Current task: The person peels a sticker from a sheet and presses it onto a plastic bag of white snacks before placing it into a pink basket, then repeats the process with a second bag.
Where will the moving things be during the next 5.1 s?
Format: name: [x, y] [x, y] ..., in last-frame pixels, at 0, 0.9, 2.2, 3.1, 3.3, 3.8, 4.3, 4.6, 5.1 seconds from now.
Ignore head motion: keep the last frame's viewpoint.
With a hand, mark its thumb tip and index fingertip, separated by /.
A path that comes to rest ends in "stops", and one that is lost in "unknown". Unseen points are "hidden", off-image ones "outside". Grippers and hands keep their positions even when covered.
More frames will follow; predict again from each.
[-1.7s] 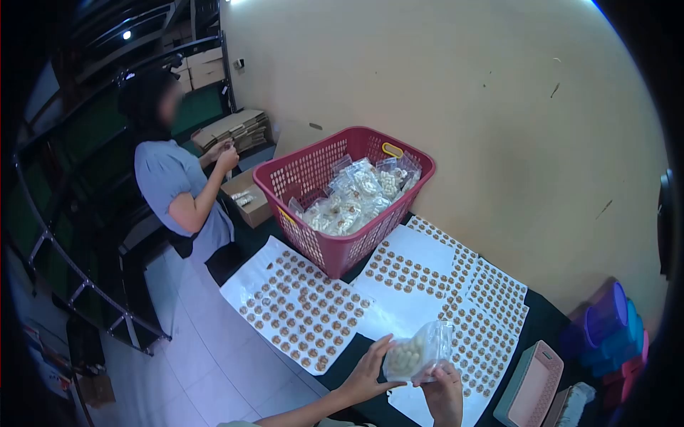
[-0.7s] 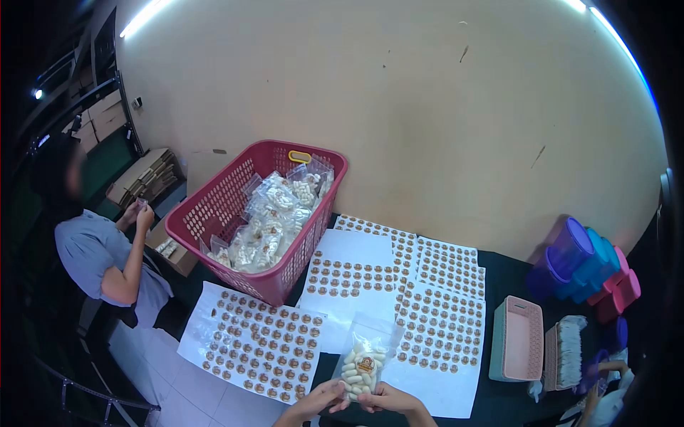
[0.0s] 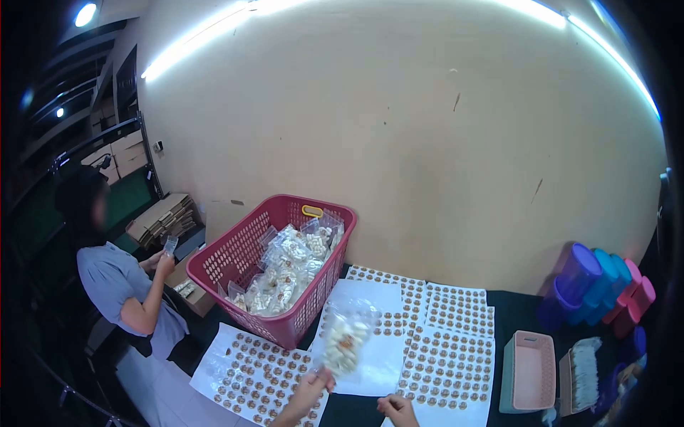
clear bag of white snacks: [345, 337] [395, 411] [385, 406] [396, 404] [398, 399] [405, 383] [416, 382] [417, 379] [417, 372]
left hand: [327, 372]/[333, 384] outside [383, 401]/[382, 397] [392, 403]/[395, 391] [391, 402]/[392, 393] [396, 392]/[395, 388] [401, 393]/[407, 385] [407, 387]/[410, 380] [403, 381]/[407, 378]
right hand: [383, 400]/[380, 407] [389, 420]/[387, 414] [389, 416]/[386, 409] [396, 408]/[392, 400] [396, 402]/[392, 397] [406, 394]/[404, 386] [419, 393]/[418, 379] [420, 391]/[418, 379] [420, 378]/[421, 369]

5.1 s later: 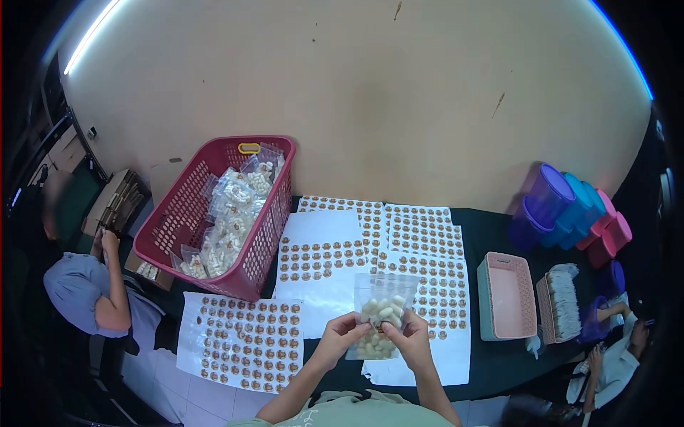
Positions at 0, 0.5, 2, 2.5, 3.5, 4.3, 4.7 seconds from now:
clear bag of white snacks: [382, 316] [376, 332] [374, 337] [368, 335] [358, 330] [342, 331] [320, 321]
left hand: [367, 328]/[372, 323] [357, 338]/[363, 332] [362, 354]/[362, 350] [358, 355]/[360, 343] [346, 346]/[346, 332] [335, 353]/[342, 338] [332, 348]/[332, 346]
right hand: [386, 324]/[385, 312] [374, 346]/[372, 330] [375, 352]/[372, 335] [370, 347]/[367, 334] [363, 355]/[371, 356] [352, 365]/[345, 361] [340, 357]/[334, 359]

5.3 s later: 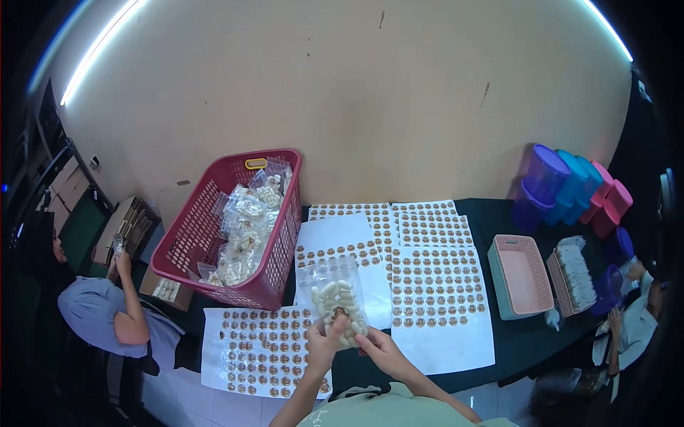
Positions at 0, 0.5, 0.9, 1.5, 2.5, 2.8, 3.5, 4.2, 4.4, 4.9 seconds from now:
clear bag of white snacks: [336, 303] [374, 290] [387, 304] [392, 305] [421, 316] [440, 333] [447, 360] [466, 385] [366, 315] [308, 295]
left hand: [344, 318]/[345, 315] [369, 327]/[369, 315] [375, 331]/[375, 320] [387, 333]/[387, 327] [412, 348]/[411, 342] [423, 363]/[423, 356] [414, 387]/[417, 380] [440, 402]/[439, 396] [352, 349]/[350, 344] [278, 321]/[286, 316]
right hand: [360, 335]/[353, 340] [389, 322]/[385, 335] [386, 330]/[383, 327] [393, 329]/[390, 320] [424, 340]/[421, 328] [440, 345]/[436, 335] [452, 374]/[452, 361] [488, 386]/[485, 375] [507, 378]/[505, 370] [509, 386]/[507, 383]

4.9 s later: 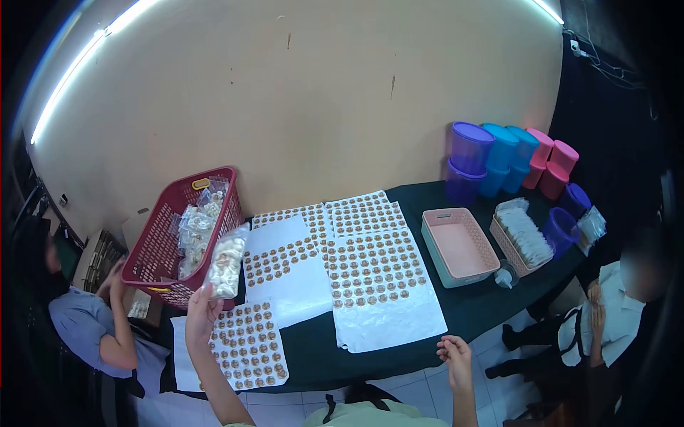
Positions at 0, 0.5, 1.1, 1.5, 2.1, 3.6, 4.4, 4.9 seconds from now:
clear bag of white snacks: [227, 264] [179, 241] [415, 336] [387, 340] [387, 363] [162, 253] [180, 274] [180, 274]
left hand: [206, 285]/[213, 283] [172, 260]/[178, 255] [405, 365]/[407, 351] [379, 359]/[380, 359] [382, 364]/[385, 358] [177, 279]/[171, 283] [367, 364]/[348, 344] [374, 355]/[350, 341]
right hand: [448, 342]/[446, 340] [423, 341]/[419, 348] [416, 335]/[412, 330] [392, 343]/[387, 336] [393, 365]/[393, 356] [453, 327]/[448, 325] [455, 316]/[450, 332] [472, 274]/[467, 283]

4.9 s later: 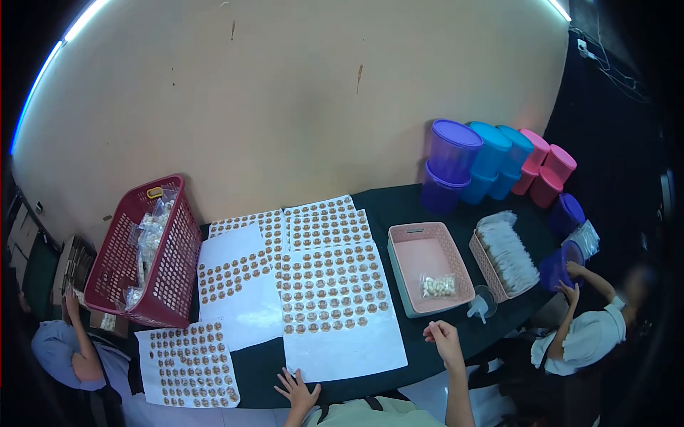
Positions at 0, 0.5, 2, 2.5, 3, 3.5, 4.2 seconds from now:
clear bag of white snacks: [437, 286] [437, 286] [425, 319] [349, 330] [298, 346] [237, 354] [264, 330]
round brown sticker: [362, 321] [362, 321] [362, 321] [362, 321] [362, 321] [365, 321] [263, 332]
left hand: [323, 388]/[300, 371] [362, 373]/[339, 362] [362, 362]/[340, 358] [345, 336]/[348, 334] [298, 347]/[302, 344] [225, 352]/[233, 349] [261, 336]/[265, 330]
right hand: [432, 323]/[426, 333] [441, 299]/[441, 302] [424, 321]/[423, 308] [359, 350]/[357, 340] [327, 349]/[321, 345] [365, 326]/[368, 319] [267, 329]/[269, 324]

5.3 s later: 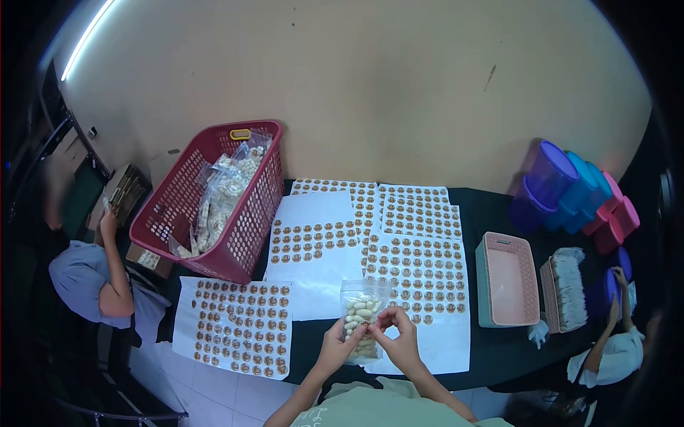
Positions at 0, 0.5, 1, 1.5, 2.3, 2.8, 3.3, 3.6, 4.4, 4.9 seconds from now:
clear bag of white snacks: [363, 320] [369, 318] [364, 318] [371, 324] [369, 326] [366, 324] [383, 322] [380, 323] [375, 314] [386, 308]
round brown sticker: [366, 326] [372, 324] [385, 325] [375, 330] [371, 333] [370, 330] [385, 330] [381, 329] [376, 321] [388, 312]
left hand: [362, 329]/[362, 319] [369, 326]/[370, 315] [355, 320]/[363, 314] [370, 333]/[369, 320] [367, 333]/[367, 321] [368, 334]/[366, 322] [386, 341]/[378, 323] [375, 330]/[379, 320] [368, 319]/[372, 311] [373, 321]/[373, 311]
right hand: [373, 326]/[382, 320] [382, 331]/[393, 323] [394, 327]/[395, 324] [381, 335]/[382, 331] [377, 338]/[383, 337] [382, 327]/[397, 316] [387, 324]/[397, 313] [389, 323]/[394, 314] [386, 319]/[384, 316] [396, 313]/[390, 312]

